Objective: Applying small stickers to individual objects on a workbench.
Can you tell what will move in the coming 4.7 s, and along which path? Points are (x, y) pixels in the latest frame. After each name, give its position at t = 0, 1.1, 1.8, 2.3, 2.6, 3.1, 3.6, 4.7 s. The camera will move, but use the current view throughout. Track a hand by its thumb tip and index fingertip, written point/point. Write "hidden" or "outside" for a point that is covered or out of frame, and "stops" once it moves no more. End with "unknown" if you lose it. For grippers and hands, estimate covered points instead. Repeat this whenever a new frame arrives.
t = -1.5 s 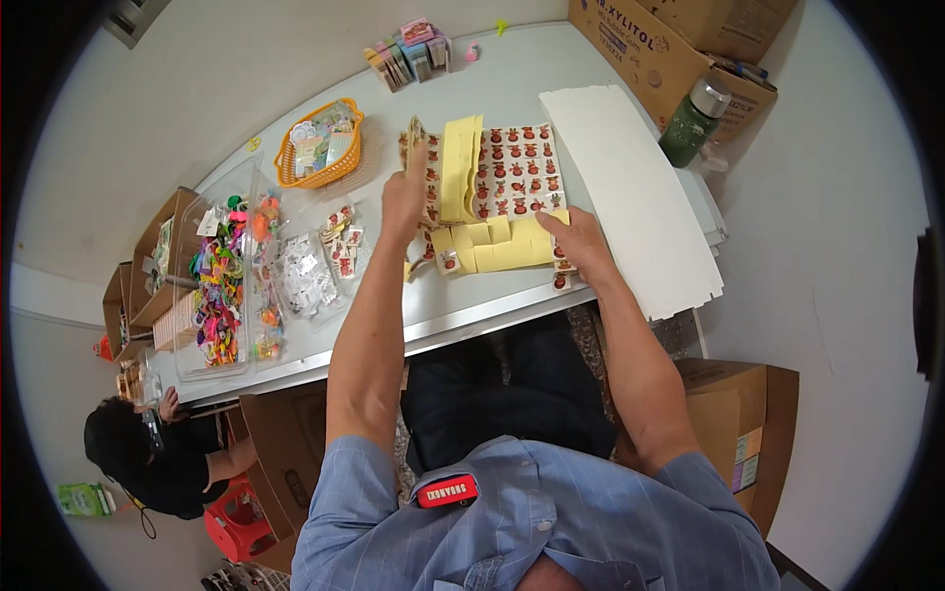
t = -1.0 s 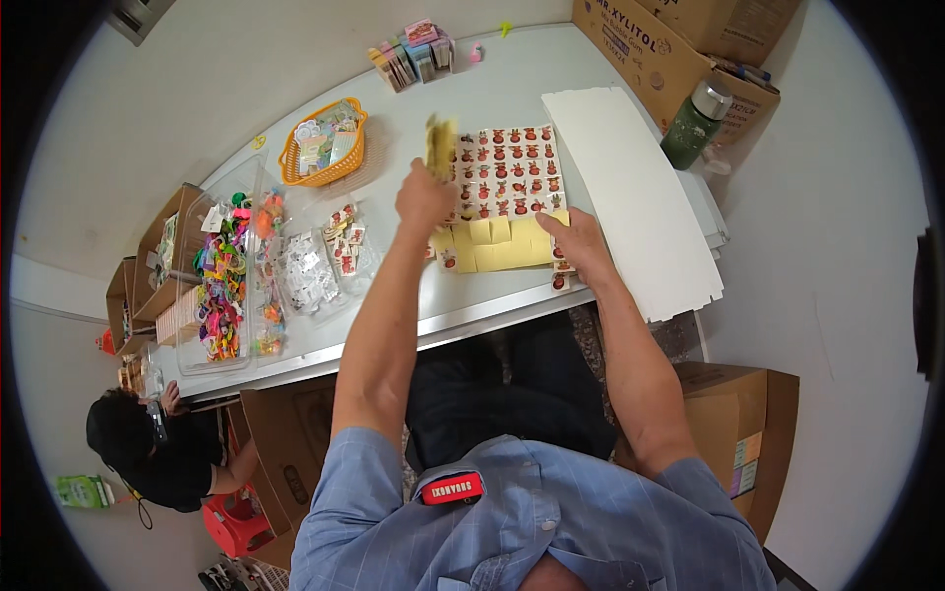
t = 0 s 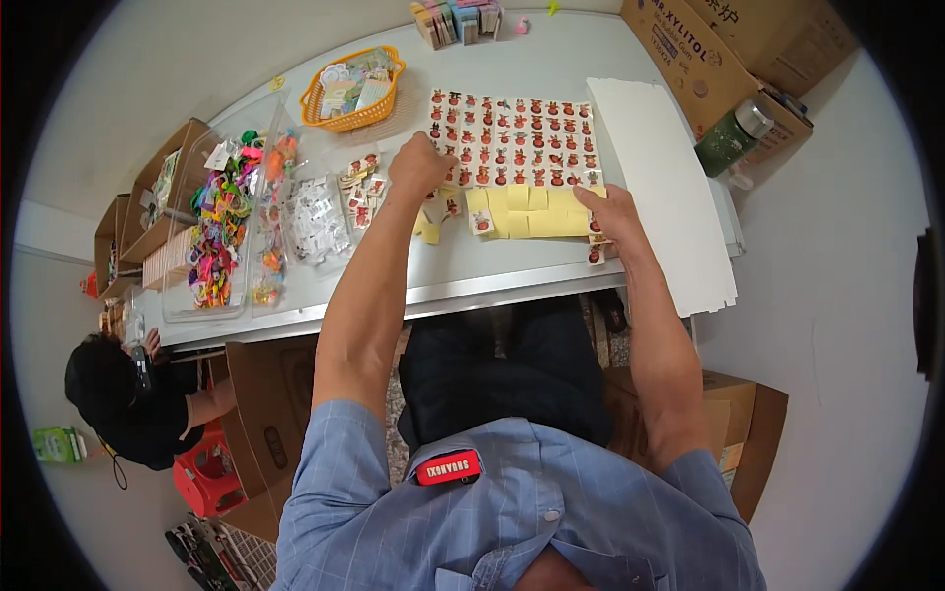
left hand: (455, 160)/(428, 156) (433, 187)/(443, 196) (447, 228)/(447, 233) (413, 217)/(394, 207) (478, 241)/(459, 247) (464, 233)/(461, 228) (493, 217)/(474, 226) (495, 244)/(486, 231)
right hand: (578, 189)/(577, 193) (434, 137)/(460, 134) (405, 149)/(420, 121) (409, 141)/(424, 119) (406, 136)/(421, 118) (485, 180)/(476, 163) (548, 211)/(542, 178) (519, 236)/(494, 182)

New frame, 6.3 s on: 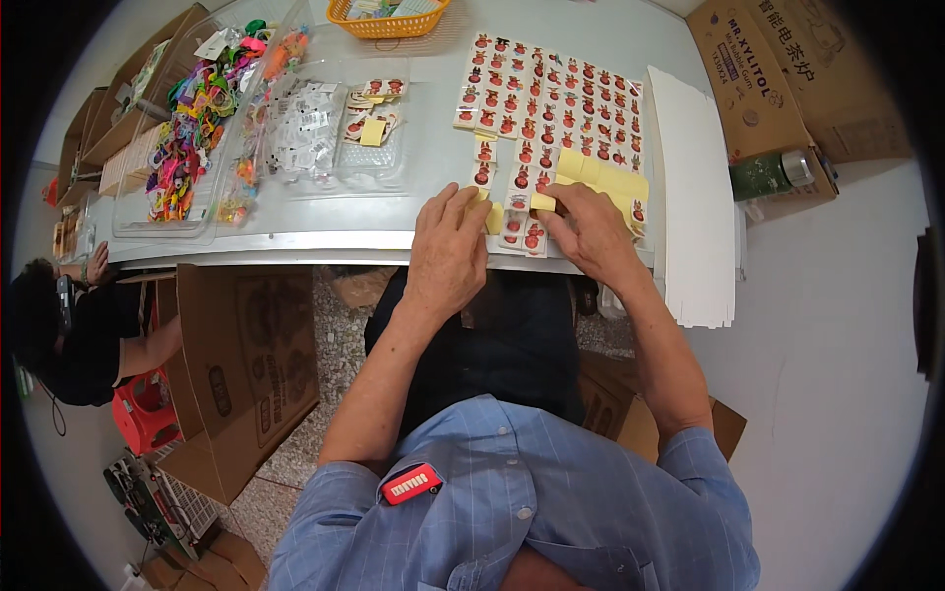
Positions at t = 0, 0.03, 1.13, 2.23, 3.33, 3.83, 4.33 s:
narrow yellow-backed sticker strip: (483, 183) (483, 184) (483, 181) (467, 177) (465, 204) (469, 203) (458, 182)
left hand: (478, 236)/(486, 203) (475, 236)/(487, 202) (485, 227)/(491, 212) (469, 188)/(460, 194) (457, 219)/(459, 211) (453, 197)/(462, 194) (492, 78)/(497, 109)
right hand: (545, 223)/(550, 196) (547, 222)/(552, 196) (542, 254)/(538, 232) (501, 202)/(505, 195) (515, 176)/(522, 143) (498, 148)/(485, 128) (498, 152)/(484, 135)

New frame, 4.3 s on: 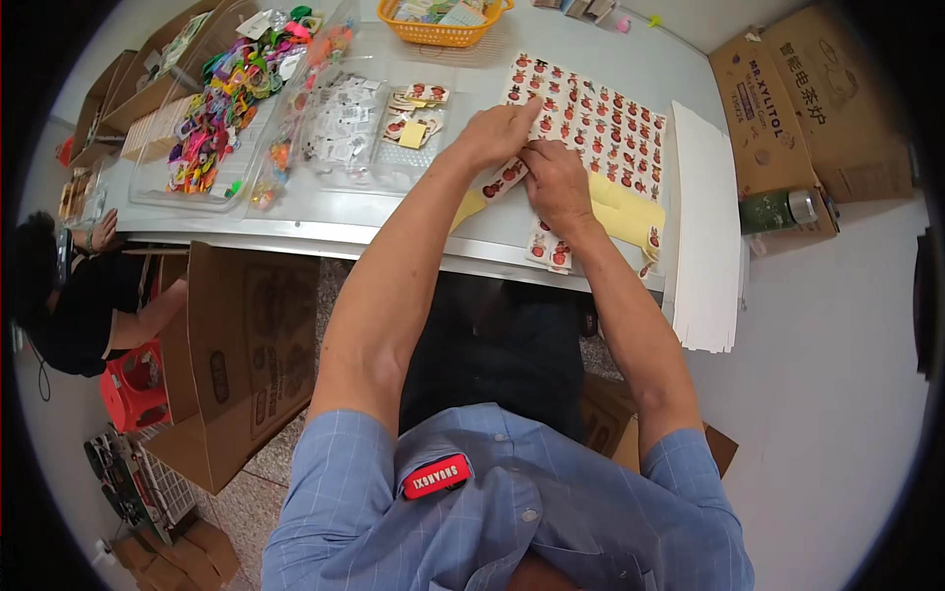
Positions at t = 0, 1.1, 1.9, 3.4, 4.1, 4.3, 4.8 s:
narrow yellow-backed sticker strip: (486, 194) (444, 191) (361, 177) (391, 191) (384, 196) (393, 198) (382, 295)
left hand: (531, 97)/(529, 127) (442, 129)/(465, 149) (351, 143)/(360, 149) (390, 147)/(401, 164) (352, 147)/(383, 145) (347, 143)/(389, 146) (324, 223)/(331, 219)
right hand: (527, 168)/(516, 151) (476, 151)/(455, 131) (424, 82)/(432, 55) (406, 89)/(419, 78) (376, 177)/(393, 180) (392, 159)/(404, 165) (432, 119)/(437, 104)

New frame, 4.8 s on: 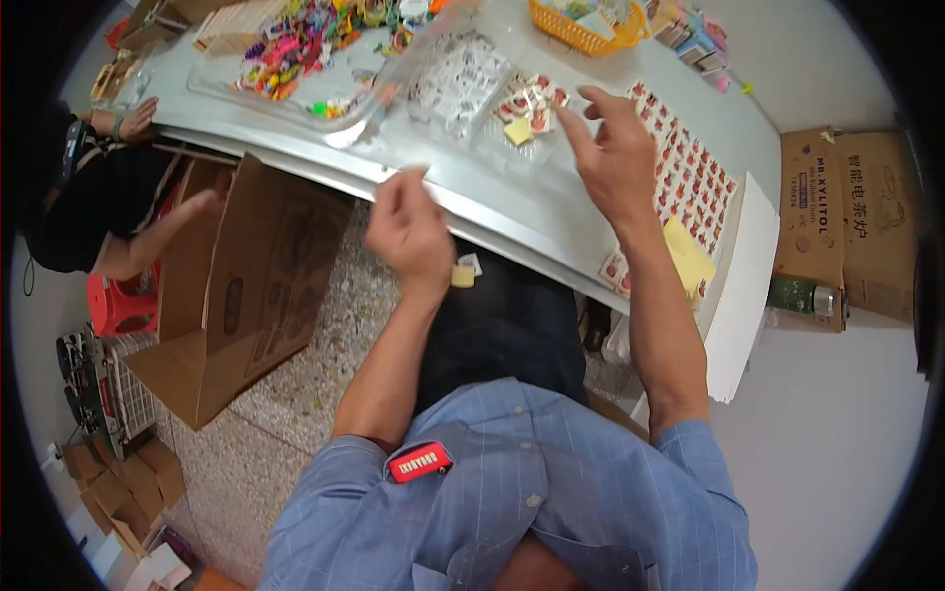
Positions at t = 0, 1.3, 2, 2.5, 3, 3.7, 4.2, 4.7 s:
narrow yellow-backed sticker strip: (462, 272) (465, 269) (559, 125) hidden hidden hidden hidden hidden
left hand: (427, 180)/(433, 178) (467, 272)/(469, 266) (608, 184)/(597, 159) (589, 163)/(584, 138) (599, 142)/(581, 151) (598, 139)/(589, 147) (594, 117)/(582, 122) (613, 163)/(583, 158)
right hand: (571, 121)/(579, 108) (493, 260)/(492, 256) (650, 124)/(656, 111) (607, 108)/(632, 90) stops

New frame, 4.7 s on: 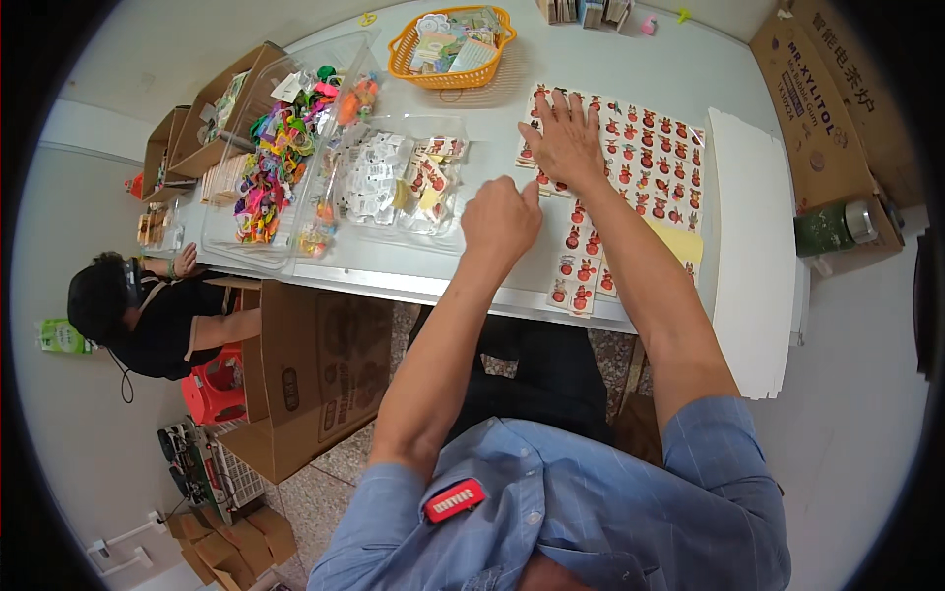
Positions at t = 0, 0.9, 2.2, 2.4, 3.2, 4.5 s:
left hand: (530, 184)/(505, 192) (537, 175)/(530, 178) (523, 197)/(532, 189) (526, 193)/(531, 187) (395, 197)/(397, 189) (512, 164)/(513, 161)

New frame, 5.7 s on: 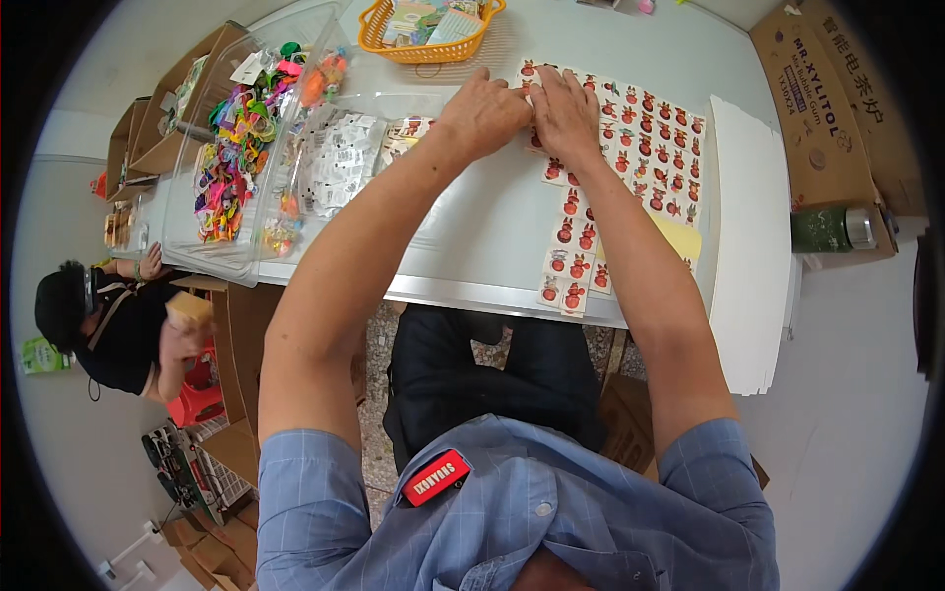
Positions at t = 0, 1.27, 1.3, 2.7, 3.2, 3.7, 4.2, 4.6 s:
left hand: (510, 117)/(509, 117) (457, 105)/(471, 92) (436, 100)/(453, 83) (520, 98)/(501, 97) (526, 96)/(523, 88) (524, 93)/(523, 87) (518, 91)/(500, 86) (532, 87)/(526, 89)
right hand: (533, 90)/(539, 70) (530, 92)/(537, 68) (530, 92)/(537, 69) (531, 46)/(548, 60) (523, 42)/(535, 56) (518, 43)/(531, 58) (514, 60)/(540, 68) (527, 45)/(528, 58)

